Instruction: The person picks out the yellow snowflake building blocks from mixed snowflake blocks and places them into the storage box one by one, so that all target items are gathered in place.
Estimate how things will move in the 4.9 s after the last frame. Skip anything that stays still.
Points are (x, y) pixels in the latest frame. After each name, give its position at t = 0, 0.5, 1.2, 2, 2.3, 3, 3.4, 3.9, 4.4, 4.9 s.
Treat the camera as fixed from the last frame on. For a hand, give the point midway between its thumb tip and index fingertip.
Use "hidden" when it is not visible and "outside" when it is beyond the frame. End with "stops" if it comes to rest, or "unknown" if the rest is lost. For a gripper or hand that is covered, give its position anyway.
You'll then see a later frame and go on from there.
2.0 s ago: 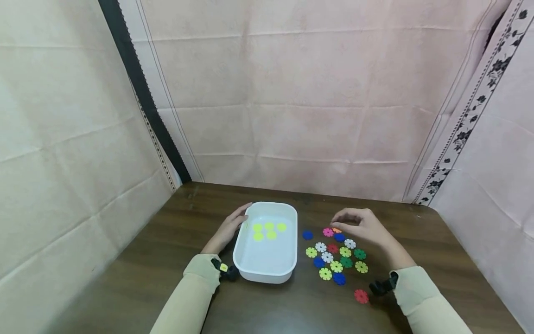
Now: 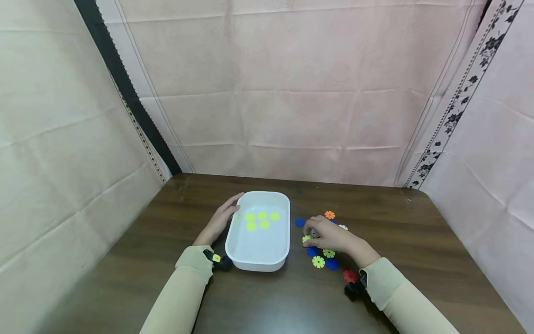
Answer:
yellow snowflake block: (306, 239) (307, 236) (305, 233) (293, 212) (284, 209) (277, 225) stops
right hand: (302, 241) (300, 238) (302, 231) (290, 209) (280, 208) (273, 223) (269, 226) (269, 209) (286, 208) (312, 204)

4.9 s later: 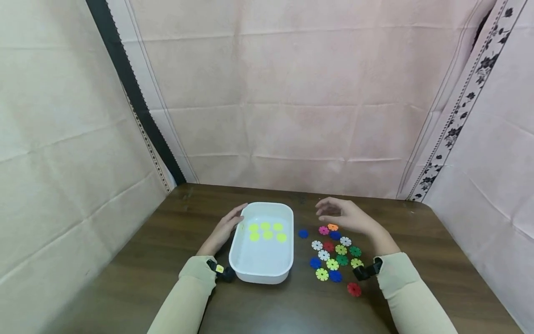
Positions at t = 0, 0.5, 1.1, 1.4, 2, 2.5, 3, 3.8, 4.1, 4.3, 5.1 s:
right hand: (317, 214) (335, 222) (346, 239) (343, 243) (340, 248) (340, 247) (341, 247) (341, 244) (341, 244) (341, 242) (337, 236)

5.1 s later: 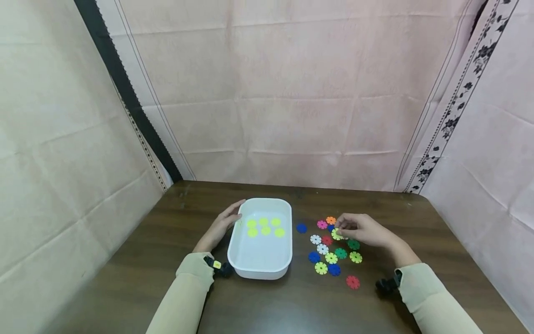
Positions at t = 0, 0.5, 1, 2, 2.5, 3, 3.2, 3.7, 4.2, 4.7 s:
yellow snowflake block: (337, 234) (303, 215) (274, 209) (251, 242) stops
right hand: (334, 231) (302, 212) (270, 207) (250, 234) (266, 213) (319, 230) (334, 238) (358, 251) stops

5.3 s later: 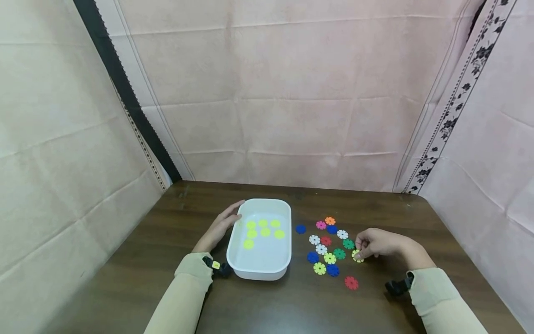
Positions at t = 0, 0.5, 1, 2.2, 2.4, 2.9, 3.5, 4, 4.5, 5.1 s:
yellow snowflake block: (358, 256) (357, 254) (357, 254) (328, 235) (306, 230) (266, 238) (265, 239) stops
right hand: (355, 255) (356, 253) (357, 253) (326, 230) (304, 225) (263, 233) (263, 234) (262, 233) (259, 234) (258, 230)

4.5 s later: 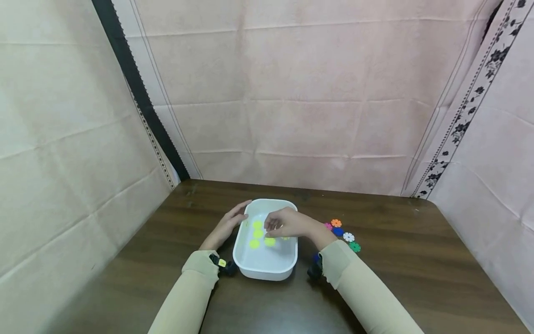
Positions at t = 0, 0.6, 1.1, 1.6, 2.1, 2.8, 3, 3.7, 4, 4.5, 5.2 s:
right hand: (264, 233) (263, 229) (279, 224) (321, 227) (334, 255) (333, 257) (332, 257) (332, 258) (333, 256) (335, 260) (333, 253)

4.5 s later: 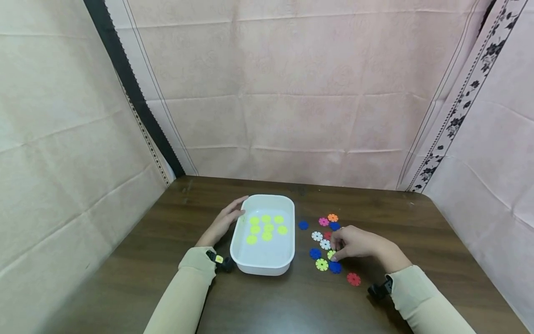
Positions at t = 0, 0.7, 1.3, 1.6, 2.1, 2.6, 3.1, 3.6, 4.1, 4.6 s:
yellow snowflake block: (331, 254) (333, 250) (325, 243) (315, 236) (293, 222) (279, 234) (282, 237) stops
right hand: (331, 255) (329, 248) (323, 236) (313, 230) (290, 219) (276, 230) (276, 233) (270, 227) (276, 222) (281, 219)

